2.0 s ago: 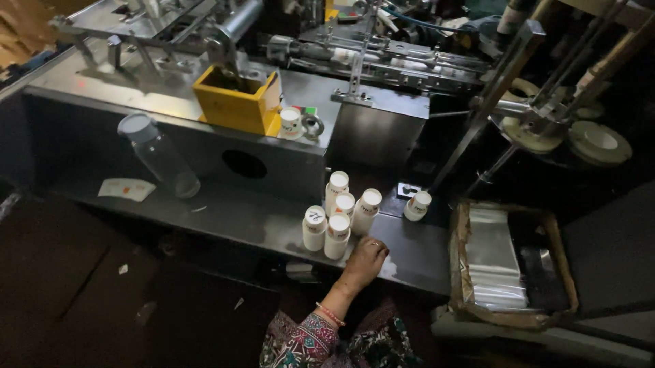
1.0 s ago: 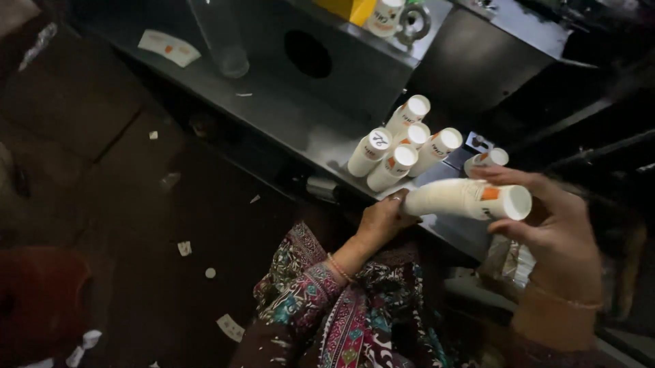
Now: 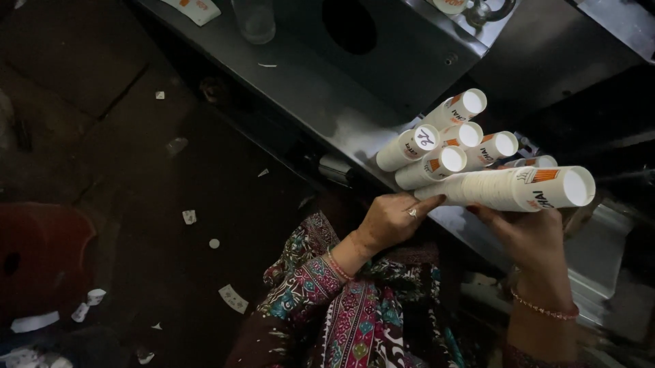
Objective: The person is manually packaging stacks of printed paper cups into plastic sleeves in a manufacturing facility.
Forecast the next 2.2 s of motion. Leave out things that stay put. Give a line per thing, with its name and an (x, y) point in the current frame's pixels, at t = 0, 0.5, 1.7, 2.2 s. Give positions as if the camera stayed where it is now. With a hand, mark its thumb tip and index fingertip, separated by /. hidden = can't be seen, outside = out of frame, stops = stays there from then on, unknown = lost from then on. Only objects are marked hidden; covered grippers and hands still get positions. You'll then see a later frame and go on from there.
stack of printed paper cups: (501, 189) (505, 195) (483, 211) (489, 212)
left hand: (427, 207)/(443, 193) (441, 215)/(453, 206) (434, 228)/(457, 215) (448, 229)/(472, 220)
right hand: (475, 203)/(496, 174) (478, 209)/(494, 183) (468, 233)/(473, 211) (482, 232)/(500, 197)

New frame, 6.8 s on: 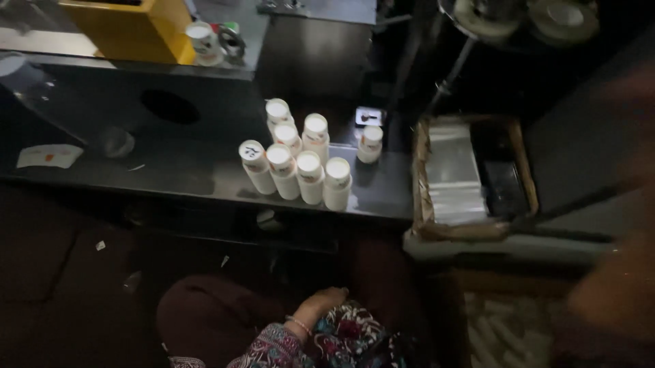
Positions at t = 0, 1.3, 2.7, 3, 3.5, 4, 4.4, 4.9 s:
stack of printed paper cups: (337, 184) (337, 184) (349, 254) (365, 290) (412, 276) hidden hidden hidden
clear plastic sleeve: hidden (400, 257) (353, 265) (365, 286) (412, 278) hidden hidden hidden
clear plastic sleeve: hidden hidden hidden hidden hidden hidden (458, 175) (465, 222)
left hand: (351, 302)/(347, 293) (381, 237)/(386, 226) (336, 225)/(338, 220) (345, 221)/(351, 218) (394, 274)/(395, 255) (373, 252)/(374, 251) (358, 248)/(359, 249) (411, 226)/(414, 219)
right hand: (519, 165)/(524, 149) (412, 239)/(404, 229) (359, 205)/(355, 199) (360, 247)/(352, 241) (434, 285)/(435, 274) (464, 187)/(463, 180) (473, 169)/(471, 162) (483, 229)/(478, 221)

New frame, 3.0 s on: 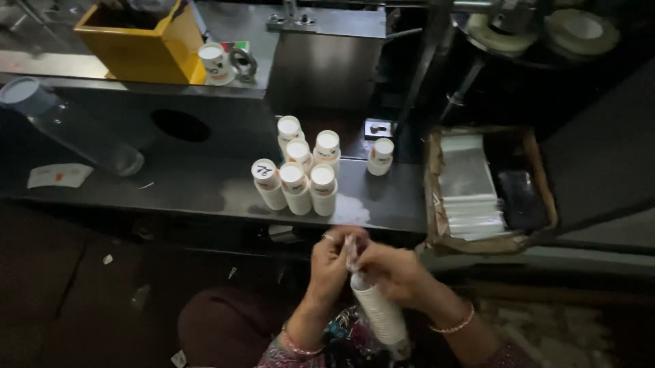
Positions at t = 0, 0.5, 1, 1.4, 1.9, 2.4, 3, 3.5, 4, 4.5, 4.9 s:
stack of printed paper cups: (379, 312) (425, 294) hidden hidden hidden hidden hidden hidden hidden hidden hidden
stack of printed paper cups: (326, 148) (326, 148) (326, 148) (326, 148) (326, 148) (326, 148) (330, 150) (345, 199) (345, 199) (345, 199) (359, 205)
clear plastic sleeve: (377, 307) (424, 294) hidden hidden hidden hidden hidden hidden hidden hidden hidden
clear plastic sleeve: hidden hidden hidden (469, 185) (480, 235) (465, 263) (374, 314) (378, 305) (362, 306) (385, 272) (364, 209)
left hand: (353, 237)/(358, 233) (407, 293)/(407, 272) (384, 269)/(384, 267) (368, 265)/(369, 265) (422, 240)/(424, 232) (448, 246)/(452, 240) (361, 281)/(360, 282) (358, 290)/(366, 283) (350, 264)/(355, 252) (367, 267)/(367, 258) (338, 212)/(340, 208)
right hand: (370, 264)/(362, 259) (448, 301)/(449, 289) (473, 196)/(472, 189) (484, 179)/(482, 172) (499, 243)/(493, 235) (477, 258)/(471, 252) (340, 157)/(339, 141) (365, 202)/(369, 187) (392, 261)/(390, 273) (375, 231)/(374, 234) (370, 184)/(366, 180)

